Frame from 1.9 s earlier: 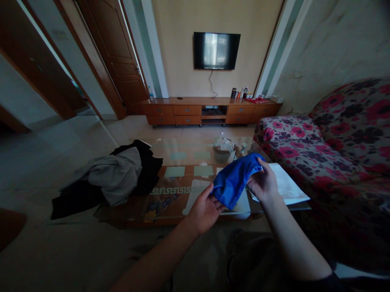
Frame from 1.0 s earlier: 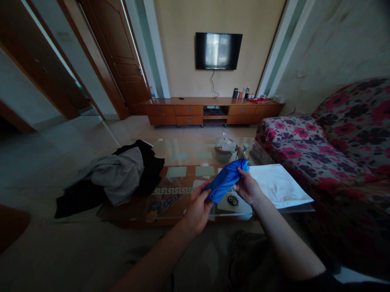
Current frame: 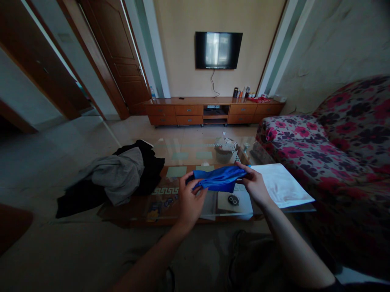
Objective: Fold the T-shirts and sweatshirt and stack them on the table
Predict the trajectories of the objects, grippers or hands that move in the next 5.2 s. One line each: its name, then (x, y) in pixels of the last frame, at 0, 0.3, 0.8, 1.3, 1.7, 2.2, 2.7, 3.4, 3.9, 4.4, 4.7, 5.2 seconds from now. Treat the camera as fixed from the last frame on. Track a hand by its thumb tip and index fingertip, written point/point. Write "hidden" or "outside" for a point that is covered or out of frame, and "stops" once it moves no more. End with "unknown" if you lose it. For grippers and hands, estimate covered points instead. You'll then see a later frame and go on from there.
blue T-shirt: (219, 178) (220, 185) (218, 187) (255, 155) (276, 170) (280, 176) (278, 183) (274, 180) (278, 182) stops
gray T-shirt: (119, 174) (119, 174) (119, 174) (119, 174) (119, 174) (119, 174) (119, 174) (119, 174) (119, 174) (119, 174) (118, 170) (165, 182)
left hand: (209, 187)/(205, 181) (205, 181)/(205, 181) (205, 178)/(205, 178) (243, 140)/(240, 146) (268, 188)/(273, 190) (277, 194)/(279, 195) (270, 200)/(270, 199) (266, 210)/(268, 196) (212, 197)/(213, 191) (139, 186)/(132, 180) (134, 187)/(130, 186) (198, 195)/(203, 190)
right hand: (239, 179)/(236, 165) (239, 180)/(233, 171) (243, 187)/(238, 182) (279, 144)/(276, 141) (304, 179)/(298, 173) (310, 188)/(307, 177) (304, 201)/(301, 192) (299, 203)/(292, 192) (278, 188)/(277, 189) (230, 189)/(230, 188) (228, 189)/(227, 187) (209, 206)/(207, 187)

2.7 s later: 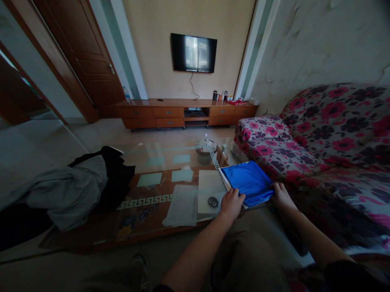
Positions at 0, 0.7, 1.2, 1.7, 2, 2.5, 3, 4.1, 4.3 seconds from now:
blue T-shirt: (248, 182) (244, 180) (240, 185) stops
gray T-shirt: (69, 191) (69, 191) (69, 191) (69, 191) (66, 186) (122, 196) (189, 194) (172, 195) (171, 195)
left hand: (242, 200)/(243, 198) (239, 210)/(240, 196) (184, 204)/(186, 197) (96, 203)/(86, 197) (88, 205)/(82, 205) (159, 208)/(166, 200) (162, 209)/(162, 188) (122, 185)/(132, 176) (129, 189)/(133, 176)
right hand: (273, 196)/(270, 188) (268, 198)/(263, 188) (248, 187)/(248, 188) (203, 194)/(203, 192) (202, 193)/(202, 191) (177, 216)/(177, 194) (206, 178)/(192, 180) (215, 173)/(208, 170) (210, 176)/(206, 174)

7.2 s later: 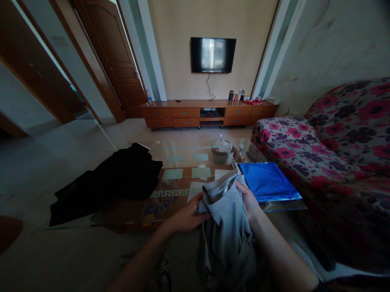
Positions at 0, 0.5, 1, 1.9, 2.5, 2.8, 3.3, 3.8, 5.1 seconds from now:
gray T-shirt: (227, 223) (207, 203) (203, 200) (192, 203) (193, 209) (195, 235) (179, 247) (185, 232) (193, 201)
left hand: (211, 217)/(215, 200) (166, 179)/(169, 180) (156, 175)/(159, 177) (136, 172)/(139, 179) (118, 178)/(122, 178) (89, 191)/(98, 187) (36, 167)/(50, 160) (36, 167)/(51, 162) (84, 139)/(84, 135)
right hand: (231, 181)/(224, 179) (247, 173)/(240, 171) (247, 176)/(245, 175) (236, 190)/(238, 193) (262, 186)/(257, 186) (308, 219)/(295, 204) (319, 164)/(310, 165) (315, 156)/(327, 158) (298, 129)/(296, 134)

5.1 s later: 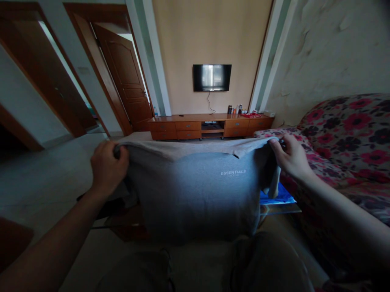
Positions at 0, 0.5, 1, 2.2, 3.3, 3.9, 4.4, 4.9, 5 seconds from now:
left hand: (125, 149)/(123, 146) (162, 155)/(161, 155) (173, 164)/(171, 165) (187, 168)/(187, 167) (152, 190)/(144, 183) unknown
right hand: (269, 140)/(271, 143) (239, 153)/(239, 152) (232, 162)/(233, 162) (218, 165)/(219, 166) (221, 191)/(220, 191) (212, 196)/(212, 195) (213, 198)/(213, 196) stops

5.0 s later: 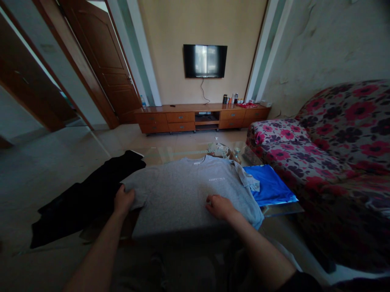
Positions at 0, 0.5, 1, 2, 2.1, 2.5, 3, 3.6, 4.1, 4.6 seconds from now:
left hand: (135, 189)/(131, 184) (162, 196)/(167, 186) (174, 198)/(171, 189) (145, 203)/(147, 195) (143, 208)/(143, 202) (139, 208)/(138, 209) (139, 207)/(142, 204) (169, 199)/(166, 188) (168, 199)/(166, 188) unknown
right hand: (208, 206)/(208, 203) (210, 207)/(209, 203) (210, 207)/(209, 203) (210, 208)/(209, 204) (210, 208)/(209, 203) (212, 208)/(212, 203) (215, 215)/(212, 196) (220, 198)/(218, 188) (253, 176)/(253, 175) (258, 174)/(262, 174)

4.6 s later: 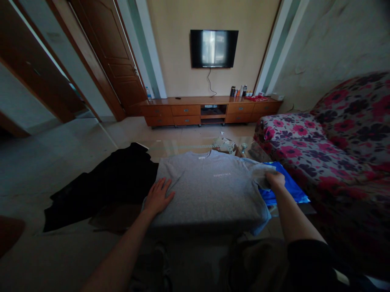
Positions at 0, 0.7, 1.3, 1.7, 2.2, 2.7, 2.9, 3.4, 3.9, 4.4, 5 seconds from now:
right hand: (268, 172)/(271, 172) (242, 179)/(238, 177) (244, 188)/(240, 186) (239, 178)/(242, 175) (230, 173)/(235, 169) (232, 165)/(237, 159) (231, 165)/(237, 160) (232, 166)/(236, 160) (240, 185)/(248, 177) (261, 192)/(261, 186) (273, 242)/(274, 240)

